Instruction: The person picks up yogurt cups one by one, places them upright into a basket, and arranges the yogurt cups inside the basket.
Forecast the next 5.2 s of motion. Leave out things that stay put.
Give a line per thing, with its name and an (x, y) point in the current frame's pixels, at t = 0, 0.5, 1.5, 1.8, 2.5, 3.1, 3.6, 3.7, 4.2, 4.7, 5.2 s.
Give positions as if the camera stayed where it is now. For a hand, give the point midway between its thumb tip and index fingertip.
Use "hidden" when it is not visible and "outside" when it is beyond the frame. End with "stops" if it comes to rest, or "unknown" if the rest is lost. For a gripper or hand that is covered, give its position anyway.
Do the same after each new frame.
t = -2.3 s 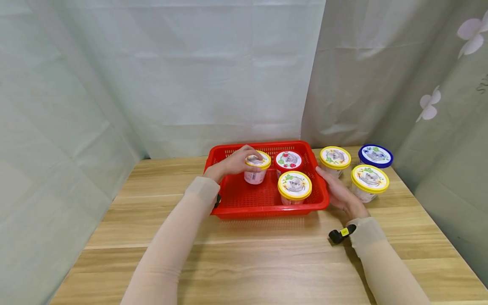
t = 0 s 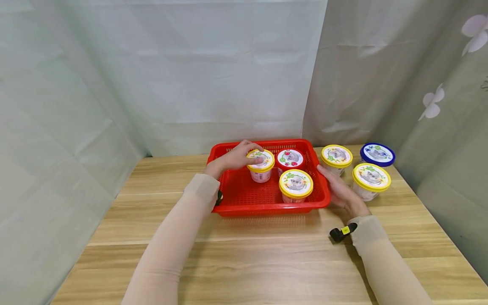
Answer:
left hand: (255, 158) (253, 146) (239, 137) (233, 138) (226, 139) (213, 144) (206, 148) (204, 151) (198, 156) (196, 160) (197, 165)
right hand: (305, 167) (305, 167) (307, 167) (307, 167) (309, 166) (309, 162) (312, 161) (312, 160) (314, 158) (316, 157) (319, 155)

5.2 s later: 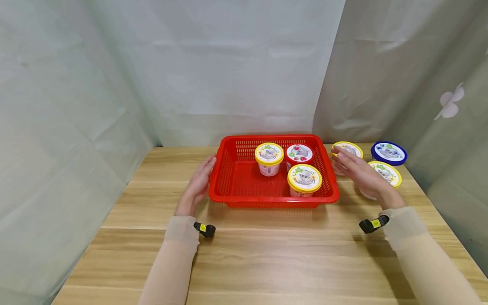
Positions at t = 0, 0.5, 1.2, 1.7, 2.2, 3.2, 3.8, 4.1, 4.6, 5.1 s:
left hand: (207, 156) (208, 161) (209, 164) stops
right hand: (329, 152) (336, 152) (364, 153) (375, 167) (376, 174) (370, 177) (370, 178) (370, 178) (371, 177) (372, 172)

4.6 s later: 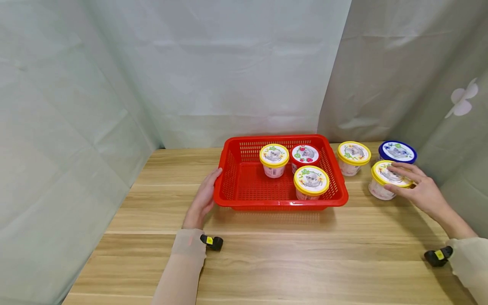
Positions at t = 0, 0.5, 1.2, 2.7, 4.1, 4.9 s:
yogurt cup with yellow lid: (389, 180) (389, 176) (391, 167) (379, 147) (355, 138) (337, 138)
right hand: (380, 178) (381, 173) (383, 164) (370, 145) (346, 134) (327, 134)

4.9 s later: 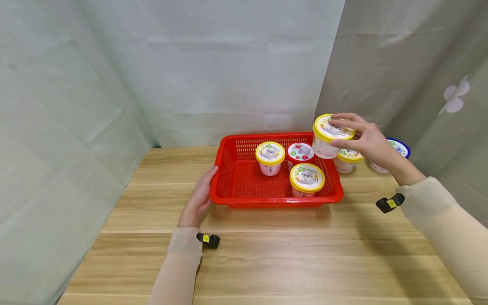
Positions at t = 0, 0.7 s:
yogurt cup with yellow lid: (332, 136) (311, 141)
right hand: (323, 132) (302, 139)

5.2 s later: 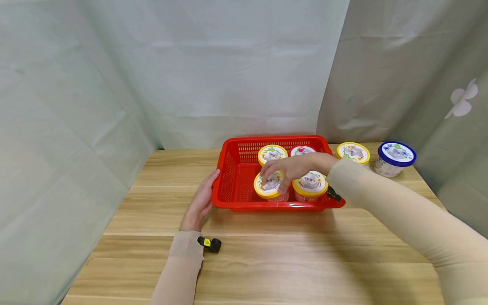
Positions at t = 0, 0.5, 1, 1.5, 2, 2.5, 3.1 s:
right hand: (262, 191) (266, 192) (265, 191) (264, 189) (265, 188) (266, 187) (276, 167)

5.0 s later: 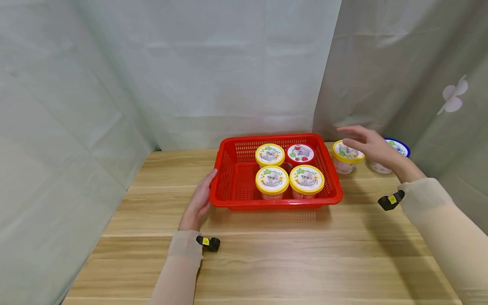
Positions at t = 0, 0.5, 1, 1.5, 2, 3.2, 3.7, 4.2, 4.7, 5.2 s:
right hand: (333, 137) (341, 141) (342, 144) (342, 148) (339, 151) (336, 155) (336, 155) (335, 154) (336, 154) (338, 150)

